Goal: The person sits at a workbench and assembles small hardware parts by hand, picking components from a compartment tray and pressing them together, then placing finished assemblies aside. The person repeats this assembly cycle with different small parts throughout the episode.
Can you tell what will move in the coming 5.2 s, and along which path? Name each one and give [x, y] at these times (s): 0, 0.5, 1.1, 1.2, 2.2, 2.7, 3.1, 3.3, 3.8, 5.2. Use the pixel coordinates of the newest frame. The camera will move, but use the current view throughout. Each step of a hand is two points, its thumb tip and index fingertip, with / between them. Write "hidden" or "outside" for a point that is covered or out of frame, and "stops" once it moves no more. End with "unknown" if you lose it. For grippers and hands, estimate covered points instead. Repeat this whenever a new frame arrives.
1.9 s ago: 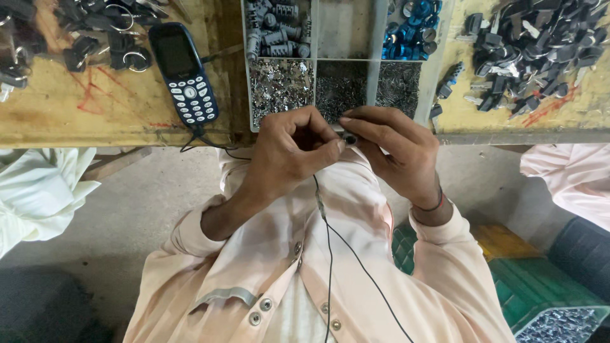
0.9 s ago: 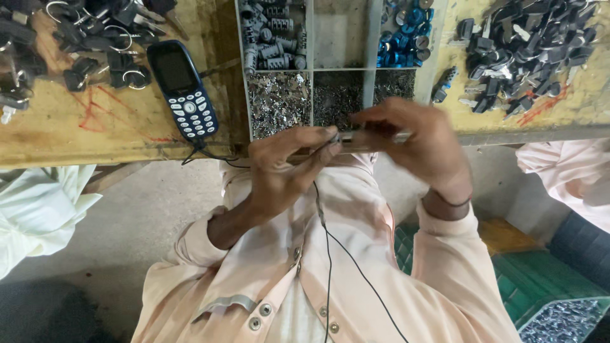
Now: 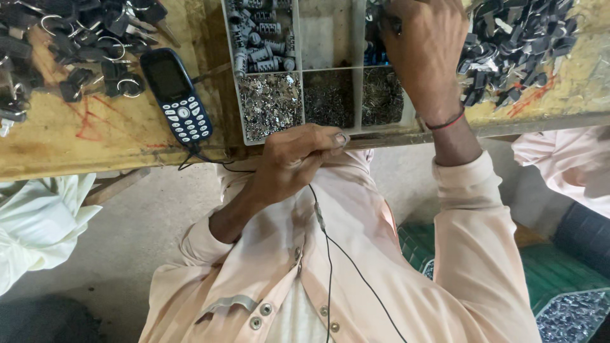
blue metal cap: hidden [359, 135] [346, 155] [342, 160] [338, 141] [339, 149] hidden hidden hidden hidden
black key set with lock cylinder attached: [430, 86] [430, 86] [430, 86] [430, 86] [349, 93] [342, 105] hidden hidden hidden hidden
left hand: [335, 151]/[336, 143] [339, 160]/[337, 147] [337, 168]/[345, 147] [336, 165]/[342, 147] [337, 153]/[336, 133] [330, 154]/[331, 138] [279, 123]/[275, 114] [277, 111]/[273, 110] [272, 123]/[274, 114] [332, 137]/[338, 122]
right hand: [396, 23]/[394, 20] [365, 141]/[358, 132] [344, 164]/[346, 131] [397, 131]/[403, 108] [329, 167]/[346, 120] [343, 173]/[337, 127] [338, 94]/[351, 62] [330, 110]/[337, 101] [334, 104]/[335, 96] [355, 129]/[347, 128]

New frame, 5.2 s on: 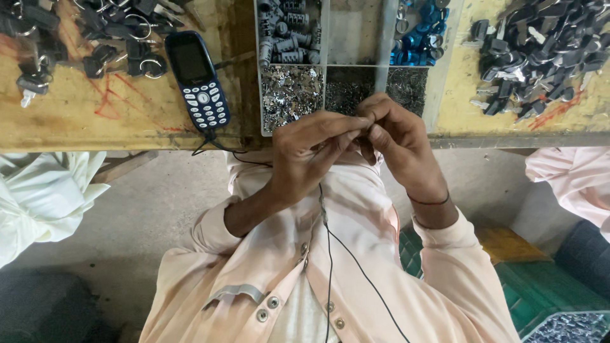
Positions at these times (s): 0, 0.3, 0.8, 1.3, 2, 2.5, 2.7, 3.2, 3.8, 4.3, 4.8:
left hand: [351, 135]/[359, 120] [348, 141]/[359, 124] [336, 141]/[337, 134] [343, 144]/[342, 137] [346, 144]/[350, 136] [342, 146]/[345, 137] [337, 153]/[340, 144] [321, 135]/[327, 132] [336, 141]/[330, 140] [337, 145]/[328, 144] [340, 148]/[341, 131]
right hand: [374, 129]/[366, 127] [363, 133]/[359, 130] [385, 116]/[395, 111] [402, 108]/[409, 101] [359, 150]/[363, 140] [359, 143]/[366, 136] [351, 152]/[350, 147] [344, 54]/[348, 47] [355, 130]/[352, 119] [358, 135]/[352, 128] [370, 120]/[371, 108]

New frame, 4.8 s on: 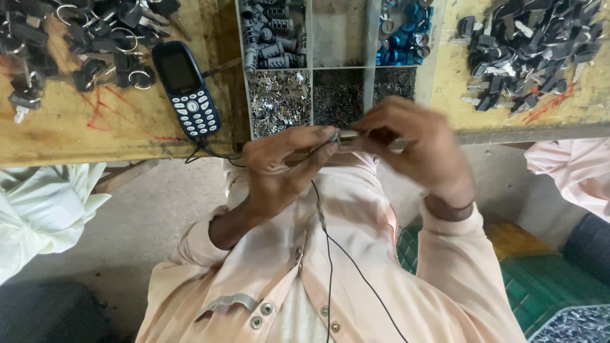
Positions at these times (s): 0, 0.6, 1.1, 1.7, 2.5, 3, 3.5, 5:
grey lock cylinder: [335, 139] [347, 140] hidden hidden hidden hidden hidden hidden
blue metal cap: hidden [356, 143] [339, 143] [349, 141] [345, 151] hidden hidden hidden
black keys on a ring: hidden hidden hidden [476, 73] [361, 142] hidden hidden hidden
left hand: [331, 150]/[332, 134] [342, 152]/[340, 142] [330, 155]/[340, 135] [338, 143]/[349, 126] [337, 154]/[340, 133] [309, 133]/[306, 114] [283, 119]/[274, 115] [330, 135]/[340, 121]
right hand: [359, 121]/[360, 110] [370, 140]/[361, 132] [341, 143]/[347, 124] [462, 76]/[461, 70] [354, 146]/[370, 131] [390, 99]/[389, 86] [335, 115]/[346, 107] [352, 120]/[350, 116]

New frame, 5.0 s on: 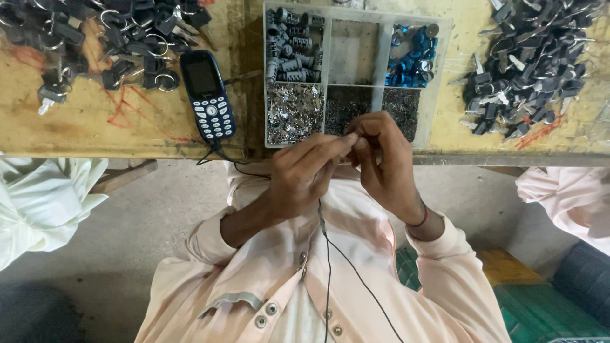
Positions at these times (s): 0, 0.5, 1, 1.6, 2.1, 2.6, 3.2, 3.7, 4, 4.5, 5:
left hand: [339, 148]/[349, 135] [337, 148]/[340, 144] [339, 148]/[342, 146] [335, 152]/[336, 153] [341, 148]/[341, 144] [345, 154]/[348, 149] [368, 157]/[371, 153] [380, 153]/[377, 148] [395, 145]/[394, 141] [395, 140]/[398, 135] [393, 143]/[398, 141]
right hand: [359, 137]/[358, 132] [352, 150]/[365, 136] [355, 144]/[363, 141] [366, 139]/[369, 133] [410, 121]/[414, 116] [362, 157]/[363, 150] [386, 160]/[384, 157] [390, 155]/[403, 145] [398, 153]/[405, 143] [399, 145]/[408, 133] [413, 146]/[415, 136]

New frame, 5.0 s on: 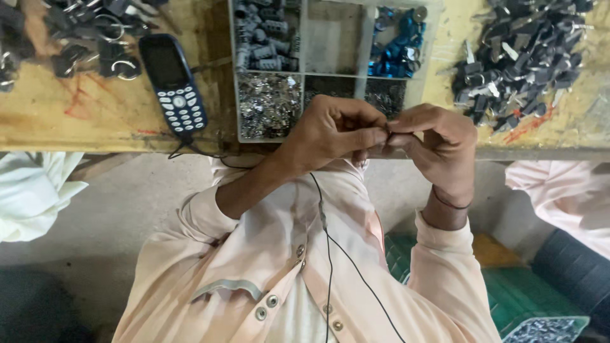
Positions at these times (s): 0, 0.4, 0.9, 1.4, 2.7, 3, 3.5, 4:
grey lock cylinder: hidden hidden [339, 133] [335, 139] [341, 142] [336, 150] hidden hidden
blue metal cap: hidden hidden hidden hidden [355, 145] [342, 152] [333, 157] [342, 156]
left hand: [376, 134]/[381, 132] [311, 149]/[314, 145] [316, 144]/[319, 138] [326, 146]/[316, 145] [329, 159]/[333, 145] [329, 165]/[330, 153] [330, 166]/[337, 149] [337, 164]/[347, 144]
right hand: [398, 137]/[399, 127] [302, 29]/[295, 17] [339, 117]/[331, 99] [349, 138]/[337, 127] [364, 152]/[356, 133] [354, 153]/[352, 139] [432, 98]/[436, 90] [366, 161]/[368, 147]

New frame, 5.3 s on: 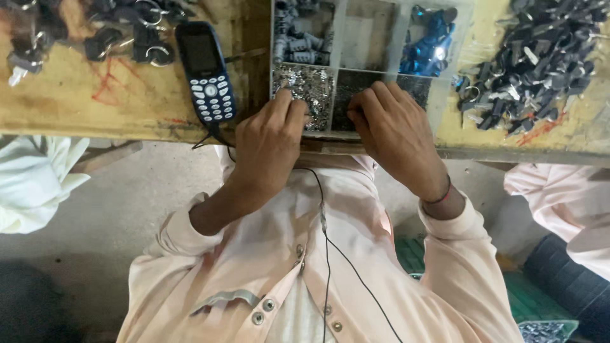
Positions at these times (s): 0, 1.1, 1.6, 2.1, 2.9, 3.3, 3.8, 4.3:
left hand: [309, 116]/[300, 114] [339, 121]/[343, 111] [295, 116]/[302, 107] [351, 132]/[354, 117] [348, 140]/[355, 129] [350, 138]/[347, 124] [348, 141]/[348, 132] [354, 148]/[352, 140]
right hand: [348, 117]/[354, 108] [350, 117]/[355, 107] [357, 107]/[358, 98] [370, 126]/[358, 126] [370, 129]/[367, 122] [361, 135]/[371, 119] [395, 121]/[405, 112] [402, 118]/[408, 113]

